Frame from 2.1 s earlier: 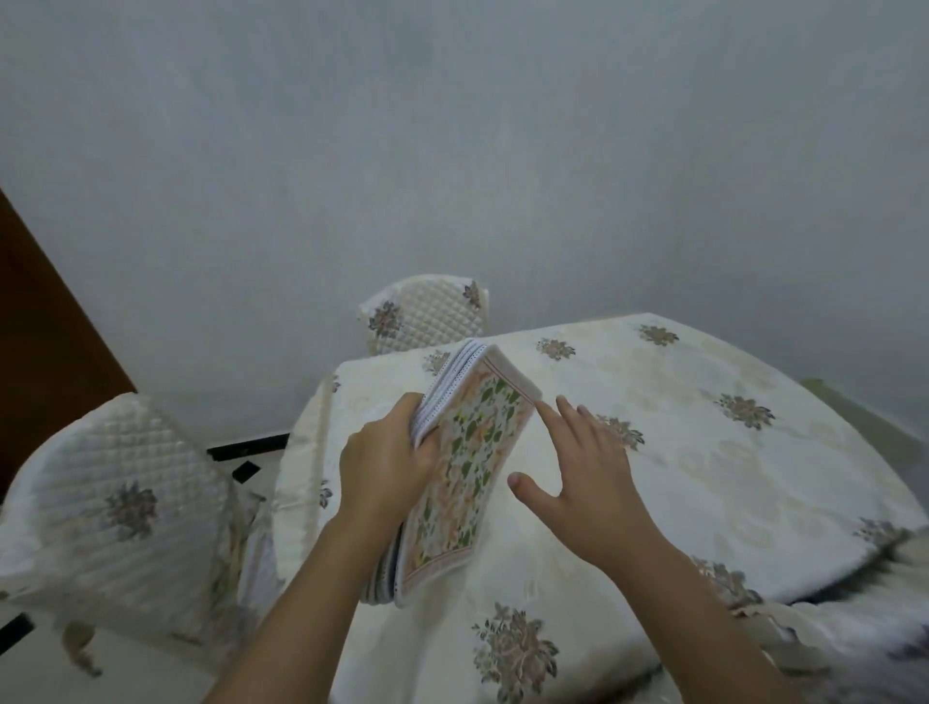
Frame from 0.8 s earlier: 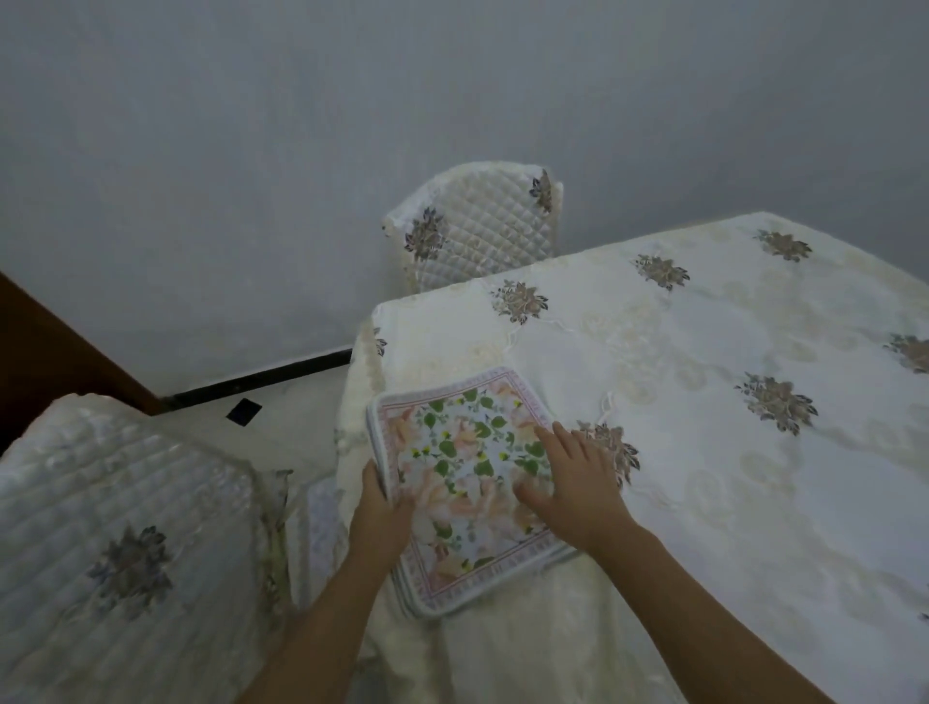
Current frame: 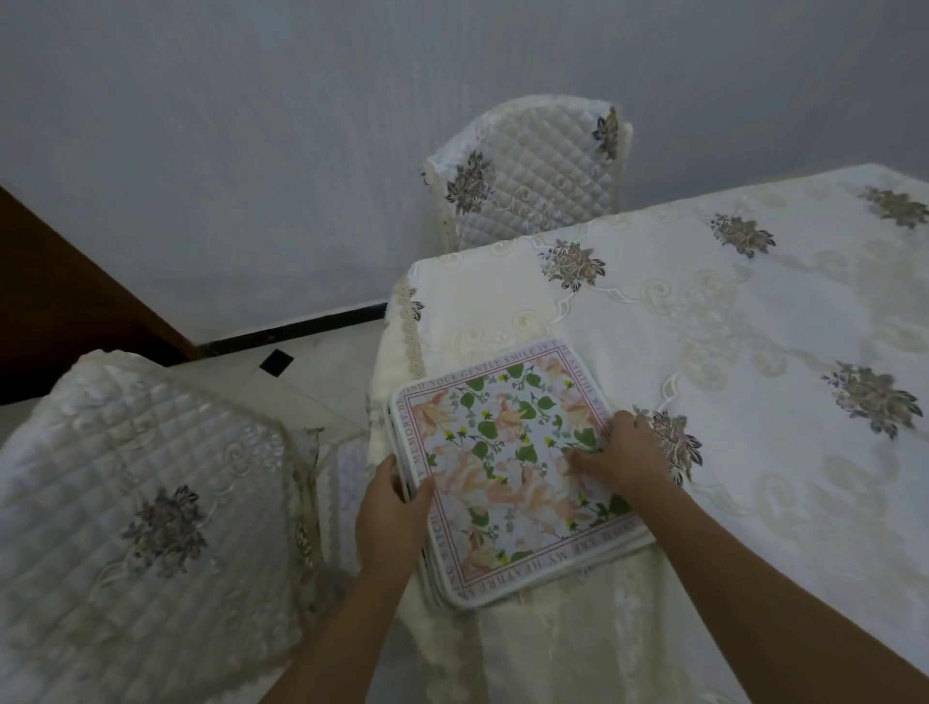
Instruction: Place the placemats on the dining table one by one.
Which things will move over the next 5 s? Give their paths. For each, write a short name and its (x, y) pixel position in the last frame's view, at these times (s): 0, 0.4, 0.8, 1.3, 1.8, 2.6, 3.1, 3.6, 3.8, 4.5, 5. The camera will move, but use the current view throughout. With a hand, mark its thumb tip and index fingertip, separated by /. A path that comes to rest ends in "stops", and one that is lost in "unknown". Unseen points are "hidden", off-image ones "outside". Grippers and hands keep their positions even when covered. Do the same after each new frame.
stack of floral placemats: (511, 470) (529, 450) (539, 442) (545, 428) (559, 447) stops
pink-bordered placemat with peach flowers and green leaves: (512, 466) (530, 445) (540, 439) (546, 422) (552, 427) stops
left hand: (431, 474)/(416, 460) (445, 446)/(427, 424) (469, 459)/(435, 409) (514, 486)/(489, 439) (685, 564)/(626, 502) unknown
right hand: (566, 452)/(610, 432) (602, 400)/(631, 404) (606, 439)/(645, 396) (579, 468)/(592, 428) (730, 599)/(751, 527) unknown

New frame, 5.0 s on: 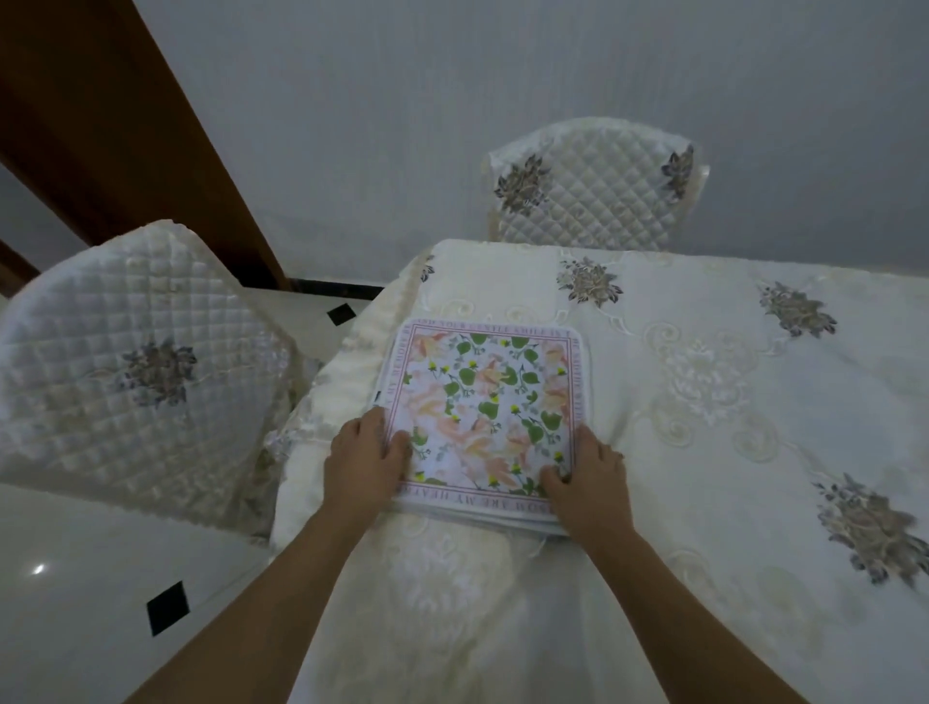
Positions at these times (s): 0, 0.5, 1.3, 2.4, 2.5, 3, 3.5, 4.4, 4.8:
pink-bordered placemat with peach flowers and green leaves: (483, 414) (447, 393) (447, 389) outside outside outside outside outside outside
left hand: (399, 431)/(380, 415) (362, 408)/(341, 406) (356, 396)/(347, 392) outside outside outside outside outside outside
right hand: (545, 469)/(576, 432) (506, 437)/(544, 390) (529, 426)/(539, 430) outside outside outside outside outside outside

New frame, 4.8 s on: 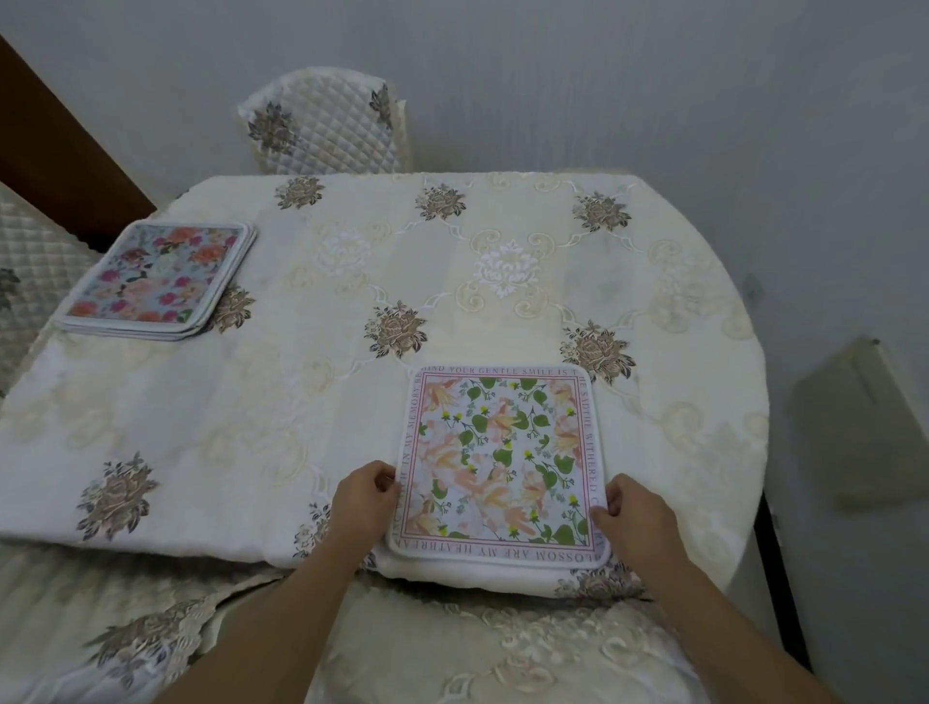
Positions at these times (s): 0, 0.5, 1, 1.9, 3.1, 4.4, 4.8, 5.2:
left hand: (397, 481)/(398, 478) (423, 442)/(429, 414) (475, 391)/(477, 359) (452, 392)/(447, 367) (469, 553)/(474, 526) (445, 440)/(444, 414) (467, 397)/(465, 376) (494, 401)/(500, 372)
right hand: (595, 506)/(609, 507) (540, 446)/(541, 410) (495, 393)/(500, 361) (548, 396)/(559, 363) (523, 566)/(516, 519) (554, 445)/(571, 410) (537, 394)/(551, 366) (501, 404)/(505, 368)

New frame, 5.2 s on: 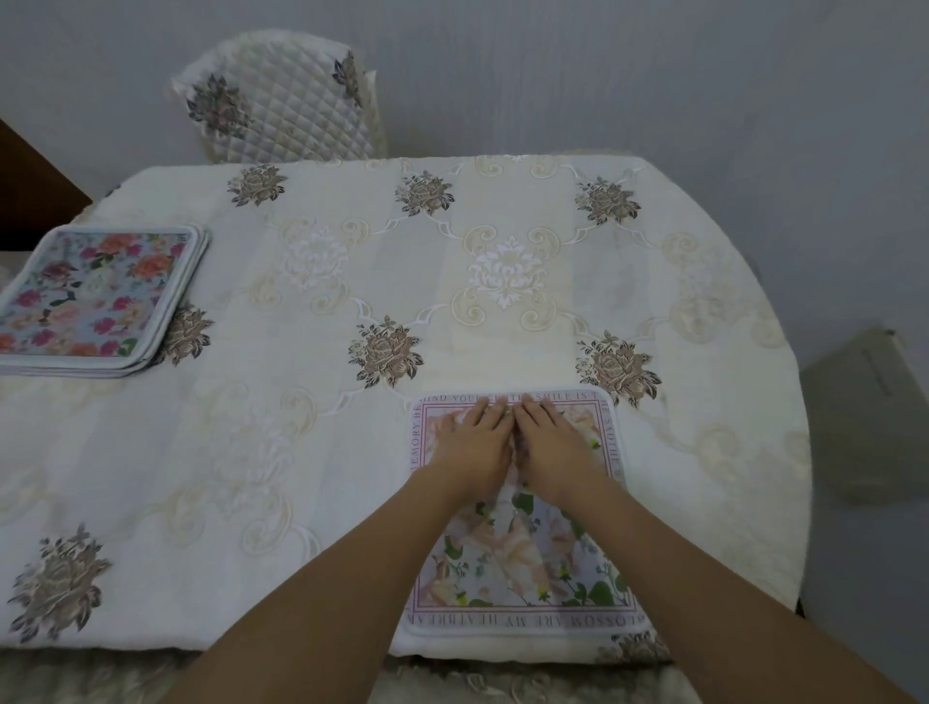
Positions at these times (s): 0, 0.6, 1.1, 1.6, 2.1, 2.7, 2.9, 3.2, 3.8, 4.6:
left hand: (510, 440)/(513, 402) (466, 390)/(454, 367) (120, 590)/(142, 479) outside unknown
right hand: (517, 441)/(518, 396) (522, 415)/(527, 374) (290, 543)/(310, 433) outside unknown

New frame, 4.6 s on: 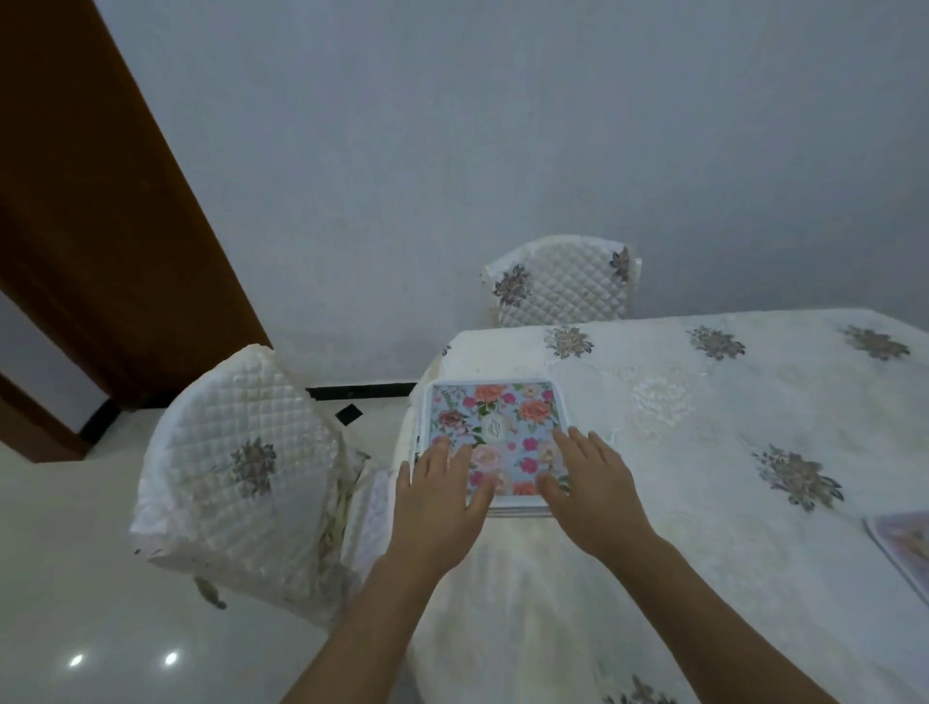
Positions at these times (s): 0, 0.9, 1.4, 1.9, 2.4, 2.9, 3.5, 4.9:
blue placemat with pink roses: (495, 437) (493, 438) (494, 445) (495, 470) (600, 566) (693, 646) (677, 645) (716, 651)
left hand: (486, 471)/(467, 437) (444, 473)/(436, 447) (442, 475)/(434, 439) (442, 511)/(444, 494) (561, 631)/(557, 597) outside/(629, 664) (632, 676)/(600, 628) (717, 599)/(698, 578)
right hand: (539, 467)/(558, 424) (515, 478)/(542, 453) (528, 483)/(565, 456) (563, 515)/(581, 509) (712, 621)/(731, 620) outside (765, 690)/(777, 639) (821, 605)/(826, 608)

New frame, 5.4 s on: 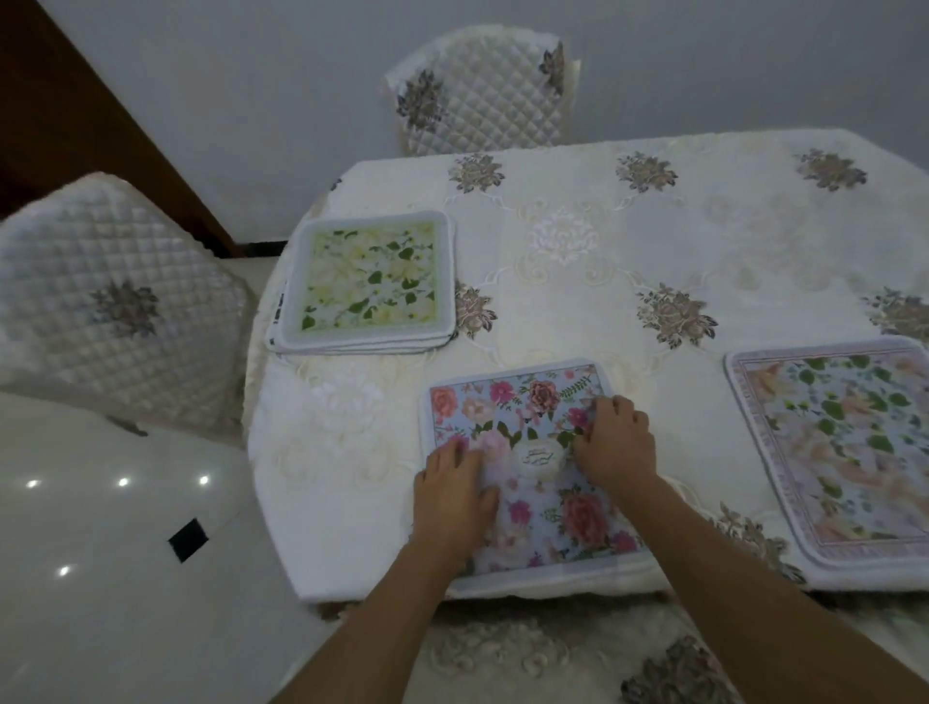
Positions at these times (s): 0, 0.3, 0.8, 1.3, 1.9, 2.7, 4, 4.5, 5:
blue placemat with pink roses: (531, 473) (526, 476) (524, 477) (515, 475) (512, 472) (512, 468) (504, 477) stops
left hand: (497, 479)/(479, 445) (459, 473)/(441, 455) (488, 451)/(473, 423) (440, 496)/(418, 470) (427, 423)/(445, 404) (453, 487)/(444, 473) (407, 500)/(421, 467) (448, 477)/(440, 443) (474, 411)/(476, 376)
right hand: (578, 429)/(599, 405) (581, 437)/(603, 417) (599, 467)/(624, 450) (552, 439)/(576, 389) (604, 435)/(623, 423) (600, 490)/(608, 479) (595, 499)/(606, 469) (564, 476)/(564, 437) (488, 423)/(488, 380)

